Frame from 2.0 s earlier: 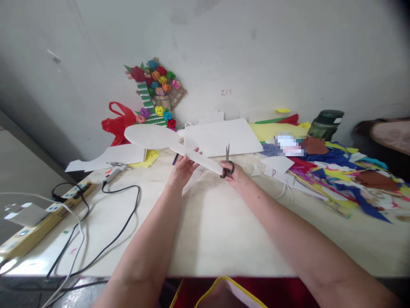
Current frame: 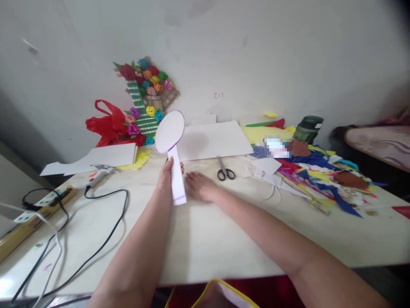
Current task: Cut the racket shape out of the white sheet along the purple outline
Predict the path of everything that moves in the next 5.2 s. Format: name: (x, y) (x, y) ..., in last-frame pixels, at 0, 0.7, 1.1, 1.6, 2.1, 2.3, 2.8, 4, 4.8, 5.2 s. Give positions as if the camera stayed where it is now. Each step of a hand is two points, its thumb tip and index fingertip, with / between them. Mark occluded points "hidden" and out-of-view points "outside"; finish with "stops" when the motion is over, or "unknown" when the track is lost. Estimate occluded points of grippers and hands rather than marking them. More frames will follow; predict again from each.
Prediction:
white racket-shaped cutout with purple outline: (172, 147) (193, 150) (198, 152) (196, 153) (194, 155) (190, 154) (180, 153) (186, 145) (186, 149) (181, 152)
black-handled scissors: (224, 169) (224, 169) (224, 169) (220, 170) (216, 169) (217, 170) (209, 174) (209, 170) (203, 172) (205, 171)
left hand: (172, 157)/(177, 160) (195, 159)/(196, 161) (198, 161)/(199, 164) (195, 159)/(198, 164) (194, 160)/(197, 164) (191, 160)/(194, 164) (182, 158)/(187, 159) (190, 159)/(197, 163) (189, 160)/(194, 162) (182, 160)/(193, 164)
right hand: (185, 188)/(185, 178) (240, 195)/(231, 187) (230, 174)/(230, 173) (222, 175)/(224, 173) (219, 174)/(220, 174) (213, 172)/(214, 171) (201, 186)/(208, 177) (205, 178)/(208, 175) stops

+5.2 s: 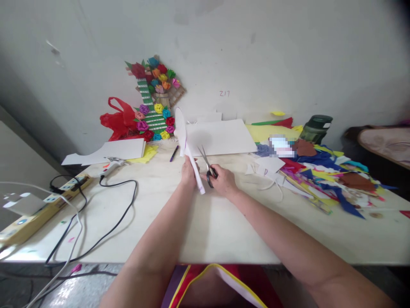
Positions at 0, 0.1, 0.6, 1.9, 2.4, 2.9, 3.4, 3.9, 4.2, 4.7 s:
white racket-shaped cutout with purple outline: (186, 147) (192, 152) (199, 147) (189, 144) (188, 146) stops
left hand: (187, 155)/(197, 159) (188, 155)/(199, 160) (189, 154)/(206, 163) (196, 153)/(196, 152) stops

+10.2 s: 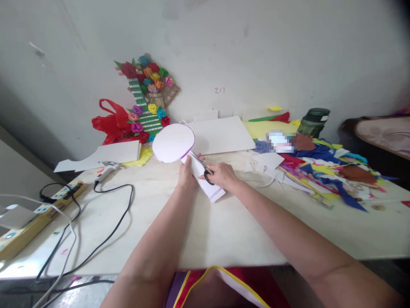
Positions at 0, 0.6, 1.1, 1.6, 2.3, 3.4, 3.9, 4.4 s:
black-handled scissors: (204, 168) (204, 167) (203, 167) (203, 169) (204, 169) (205, 169) (204, 168) (218, 167)
right hand: (202, 174)/(208, 173) (204, 175)/(209, 173) (202, 176)/(208, 173) (200, 175)/(207, 175) (201, 176)/(208, 175) (202, 176)/(203, 161) (202, 176)/(203, 164) (210, 164)/(214, 160)

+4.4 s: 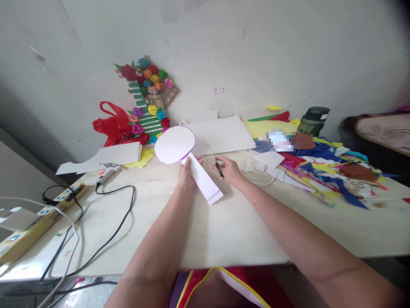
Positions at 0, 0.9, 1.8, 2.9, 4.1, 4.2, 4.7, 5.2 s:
white racket-shaped cutout with purple outline: (185, 157) (188, 152) (187, 152) (186, 153) (182, 151) (183, 149) (181, 144) (182, 137)
black-handled scissors: (218, 167) (221, 160) (229, 158) (232, 161) stops
left hand: (191, 156)/(193, 155) (180, 155)/(196, 154) (182, 155)/(195, 156) (174, 153)/(195, 156) (175, 154)/(193, 154) (179, 153)/(194, 151) (180, 153)/(193, 152) (193, 156)/(198, 155)
right hand: (211, 164)/(215, 160) (218, 164)/(221, 164) (231, 162)/(232, 161) (208, 175)/(212, 175) (203, 174)/(204, 180) (203, 174)/(206, 178) (205, 171)/(204, 178) (208, 172)/(208, 172)

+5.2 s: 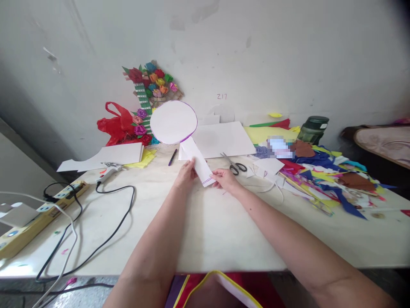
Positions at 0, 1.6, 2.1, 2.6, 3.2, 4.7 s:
white racket-shaped cutout with purple outline: (184, 140) (174, 149) (177, 147) (181, 135) (182, 140) (183, 148)
black-handled scissors: (233, 165) (228, 160) (209, 168) (215, 167) (217, 165) (224, 162)
right hand: (209, 176)/(209, 176) (223, 164)/(224, 161) (208, 178)/(212, 168) (207, 173)/(210, 168) (210, 172)/(212, 168) (216, 170)/(219, 164)

